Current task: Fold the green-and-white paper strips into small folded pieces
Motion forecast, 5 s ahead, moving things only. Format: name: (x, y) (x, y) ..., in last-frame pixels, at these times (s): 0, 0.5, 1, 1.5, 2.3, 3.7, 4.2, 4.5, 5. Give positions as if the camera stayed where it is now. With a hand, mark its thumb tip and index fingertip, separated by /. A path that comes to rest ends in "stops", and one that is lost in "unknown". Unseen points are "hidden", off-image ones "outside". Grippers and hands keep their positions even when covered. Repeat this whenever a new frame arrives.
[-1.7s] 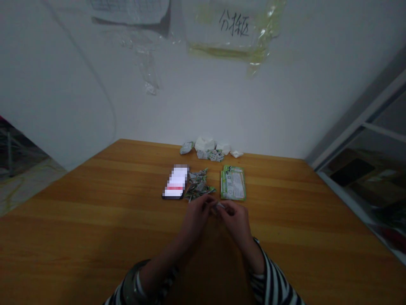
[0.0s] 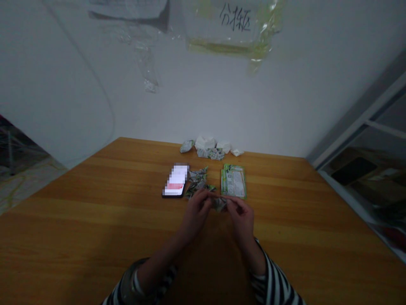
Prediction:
small folded green-and-white paper piece: (219, 203) (221, 204) (223, 200) (221, 201) (219, 207) (212, 206) hidden hidden hidden
green-and-white printed paper sheet: (233, 180) (233, 180) (233, 180) (233, 180) hidden (233, 184) (214, 208) (216, 196) (221, 200)
left hand: (212, 200)/(218, 199) (215, 204)/(224, 199) (215, 198)/(215, 200) (217, 207)/(221, 206) (217, 203)/(215, 192) (211, 195)/(213, 187) (212, 199)/(215, 197) (210, 194)/(217, 196) (217, 202)/(218, 198)
right hand: (227, 200)/(223, 199) (231, 201)/(228, 201) (234, 198)/(232, 199) (232, 201)/(228, 200) (218, 208)/(222, 196) (239, 191)/(234, 186) (225, 207)/(220, 200) (226, 203)/(227, 210) (232, 202)/(228, 201)

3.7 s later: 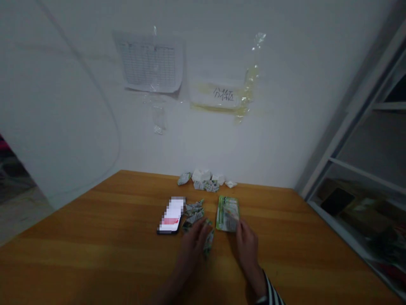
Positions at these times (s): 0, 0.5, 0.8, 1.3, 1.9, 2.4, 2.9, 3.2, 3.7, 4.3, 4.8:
green-and-white printed paper sheet: (228, 215) (210, 243) (212, 229) (217, 234) (219, 232) (220, 233) (221, 235) (221, 236) stops
left hand: (208, 227)/(209, 219) (208, 232)/(211, 230) (207, 227)/(213, 228) (213, 236)/(214, 232) (212, 233)/(216, 228) (213, 232)/(217, 229) (215, 234)/(218, 231) (213, 233)/(217, 230) (212, 233)/(217, 233) (211, 230)/(216, 234) (212, 231)/(214, 241)
right hand: (235, 223)/(229, 218) (221, 240)/(216, 233) (223, 236)/(224, 244) (228, 235)/(224, 234) (224, 237)/(225, 246) (226, 236)/(224, 243) (228, 236)/(224, 244) (227, 236)/(224, 244) (227, 237)/(224, 245) (225, 237)/(224, 243) (227, 231)/(225, 241)

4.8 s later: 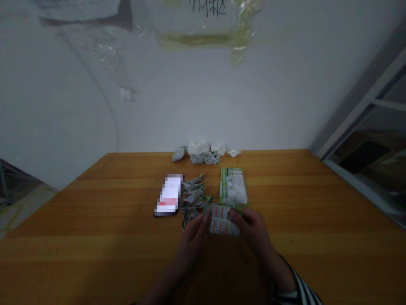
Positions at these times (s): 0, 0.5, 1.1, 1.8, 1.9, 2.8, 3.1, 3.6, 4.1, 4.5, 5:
green-and-white printed paper sheet: (224, 219) (224, 231) (220, 232) (230, 220) (230, 216) (220, 241) (228, 233) (220, 216) (222, 210) (221, 214) (221, 216)
left hand: (213, 215)/(218, 222) (215, 215)/(214, 227) (214, 215)/(215, 212) (229, 235)/(221, 239) (226, 229)/(222, 233) (213, 215)/(217, 210) (219, 229)/(227, 223) (210, 221)/(216, 215) (215, 220)/(217, 224) (214, 217)/(213, 213) (215, 217)/(211, 224)
right hand: (232, 211)/(230, 221) (229, 216)/(231, 226) (228, 218)/(227, 228) (241, 209)/(239, 219) (241, 209)/(239, 219) (221, 221)/(216, 206) (228, 213)/(227, 195) (226, 225)/(222, 216) (228, 217)/(226, 219) (222, 221)/(222, 215) (223, 217)/(219, 220)

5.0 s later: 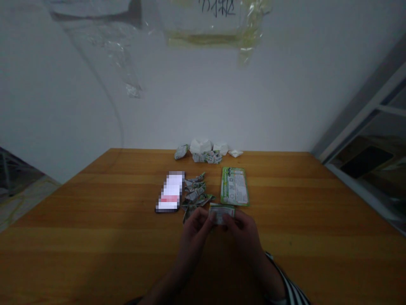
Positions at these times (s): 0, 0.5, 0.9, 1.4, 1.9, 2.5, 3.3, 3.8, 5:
green-and-white printed paper sheet: (221, 214) (221, 216) (221, 221) (222, 233) (223, 227) (212, 223) (215, 236) (219, 235) (220, 231)
left hand: (216, 215)/(212, 222) (214, 215)/(217, 211) (216, 219)/(220, 215) (221, 218)/(220, 230) (225, 222)/(223, 233) (209, 212)/(209, 220) (216, 221)/(213, 233) (220, 222)/(215, 231) (216, 216)/(210, 227)
right hand: (223, 215)/(219, 219) (223, 217)/(218, 215) (225, 216)/(225, 216) (224, 219)/(224, 231) (230, 216)/(226, 226) (211, 238)/(212, 241) (220, 235)/(221, 233) (221, 227)/(224, 230) (224, 218)/(230, 234)

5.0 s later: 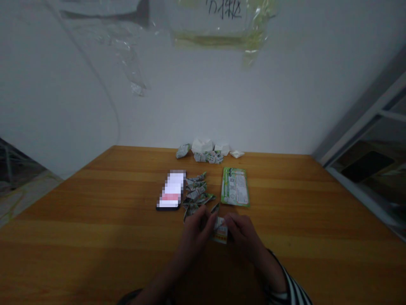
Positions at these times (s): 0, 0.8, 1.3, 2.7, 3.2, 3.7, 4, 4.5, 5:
green-and-white printed paper sheet: (220, 230) (222, 233) (219, 234) (224, 221) (226, 213) (221, 209) stops
left hand: (217, 215)/(211, 226) (220, 219)/(214, 228) (218, 219)/(218, 228) (214, 217)/(217, 226) (207, 208)/(213, 203) (218, 222)/(221, 215) (218, 220)/(222, 219) (217, 214)/(213, 222) (217, 214)/(210, 216)
right hand: (225, 217)/(230, 233) (223, 219)/(229, 234) (220, 221)/(226, 237) (218, 221)/(221, 234) (227, 219)/(227, 223) (224, 221)/(220, 219) (225, 219)/(226, 216) (223, 217)/(225, 222) (224, 215)/(230, 222)

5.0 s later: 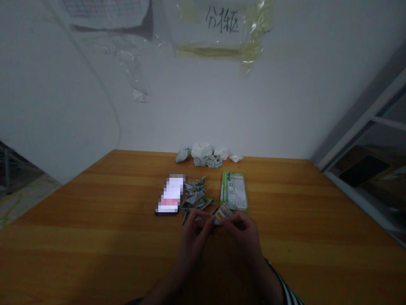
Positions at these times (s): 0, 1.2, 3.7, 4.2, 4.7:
left hand: (216, 219)/(210, 221) (214, 219)/(216, 231) unknown
right hand: (223, 220)/(229, 227) (223, 222)/(221, 205) unknown

